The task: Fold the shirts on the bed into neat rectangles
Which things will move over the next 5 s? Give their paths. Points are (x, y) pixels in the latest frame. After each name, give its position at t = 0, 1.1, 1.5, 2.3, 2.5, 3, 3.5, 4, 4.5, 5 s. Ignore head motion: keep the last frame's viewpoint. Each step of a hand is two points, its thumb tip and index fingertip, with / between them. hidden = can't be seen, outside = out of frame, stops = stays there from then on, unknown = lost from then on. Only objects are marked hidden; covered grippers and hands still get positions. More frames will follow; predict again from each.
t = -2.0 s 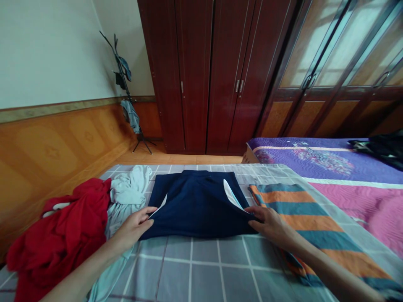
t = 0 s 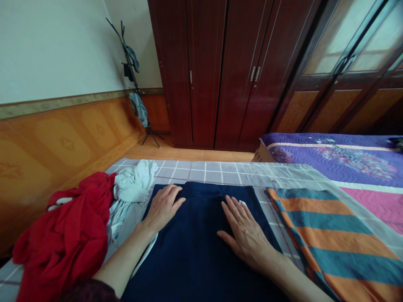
left hand: (184, 198)/(183, 191) (206, 251)/(208, 208) (211, 242)/(214, 215) unknown
right hand: (219, 231)/(221, 204) (218, 245)/(218, 210) (218, 246)/(218, 210) (218, 242)/(218, 210) (218, 239)/(219, 209) unknown

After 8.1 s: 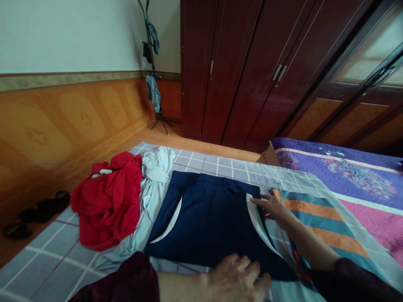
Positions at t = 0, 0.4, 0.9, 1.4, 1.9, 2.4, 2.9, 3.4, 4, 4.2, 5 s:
navy polo shirt: (215, 221) (212, 220) (213, 219) (212, 218) (187, 215) (181, 216) (183, 216) (184, 217) (225, 227) (225, 227) (217, 216)
left hand: (265, 295)/(265, 279) (289, 279)/(284, 278) (275, 267)/(275, 263) (258, 248)/(267, 248) (159, 230)/(156, 226) (156, 233)/(152, 230) (156, 229)/(148, 237) (151, 245)/(149, 239) (240, 292)/(232, 292) (203, 221)/(202, 221) (200, 176)/(199, 177)
right hand: (249, 198)/(255, 197) (245, 190)/(250, 188) (248, 194)/(256, 199) (248, 192)/(249, 192) (180, 171)/(183, 172) (179, 205)/(181, 194) (205, 251)/(198, 246) (218, 266)/(208, 263) (279, 225)/(271, 217) (278, 254)/(274, 253) (225, 255)/(224, 227)

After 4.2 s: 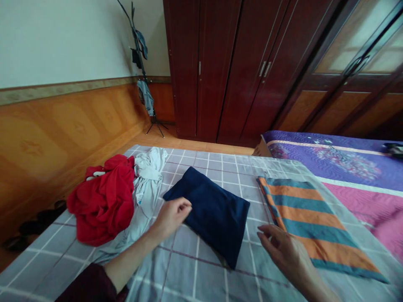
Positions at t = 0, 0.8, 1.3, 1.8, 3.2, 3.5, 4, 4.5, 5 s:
navy polo shirt: (212, 212) (205, 204) (206, 206) (209, 208) (211, 200) stops
left hand: (191, 209)/(191, 209) (190, 170)/(189, 172) (190, 177)/(188, 168) (186, 176)/(189, 169) (212, 195)/(214, 177) (195, 207)/(205, 191) (172, 201)/(175, 204) (176, 204)/(176, 209) (193, 211)/(200, 193)
right hand: (259, 230)/(257, 231) (213, 237)/(212, 213) (233, 216)/(227, 210) (244, 227)/(235, 228) (219, 216)/(222, 192) (209, 251)/(204, 217) (219, 238)/(216, 244) (211, 242)/(214, 244) (204, 259)/(200, 222)

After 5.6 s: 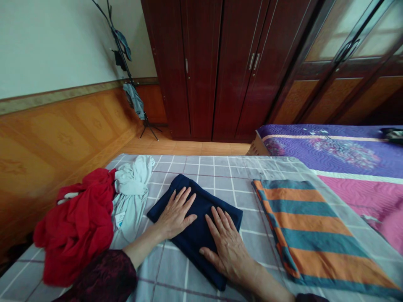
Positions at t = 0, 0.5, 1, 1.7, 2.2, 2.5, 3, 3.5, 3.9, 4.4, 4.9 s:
navy polo shirt: (197, 225) (194, 226) (201, 232) (337, 246) (334, 245) (283, 197) stops
red T-shirt with cartoon eyes: (78, 223) (78, 223) (78, 223) (78, 223) (78, 223) (78, 223) (78, 223) (78, 223) (78, 223) (78, 223) (141, 205)
pale grey-blue shirt: (132, 191) (132, 191) (132, 191) (132, 191) (132, 191) (132, 191) (132, 191) (132, 191) (133, 191) (137, 201) (137, 201)
left hand: (195, 215)/(196, 194) (173, 191)/(170, 191) unknown
right hand: (204, 248)/(205, 217) (230, 215)/(231, 212) (231, 227)/(226, 217) outside (399, 265)/outside (316, 208)/(328, 190) unknown

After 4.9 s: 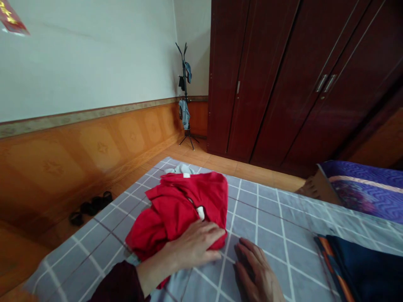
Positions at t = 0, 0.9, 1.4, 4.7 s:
red T-shirt with cartoon eyes: (183, 214) (183, 216) (190, 250) outside
left hand: (220, 249)/(223, 238) (157, 177)/(158, 179) (149, 190)/(148, 194) (148, 216)/(163, 204)
right hand: (240, 263)/(236, 246) (228, 242)/(220, 241) (300, 295)/(297, 295) (396, 297)/(374, 297)

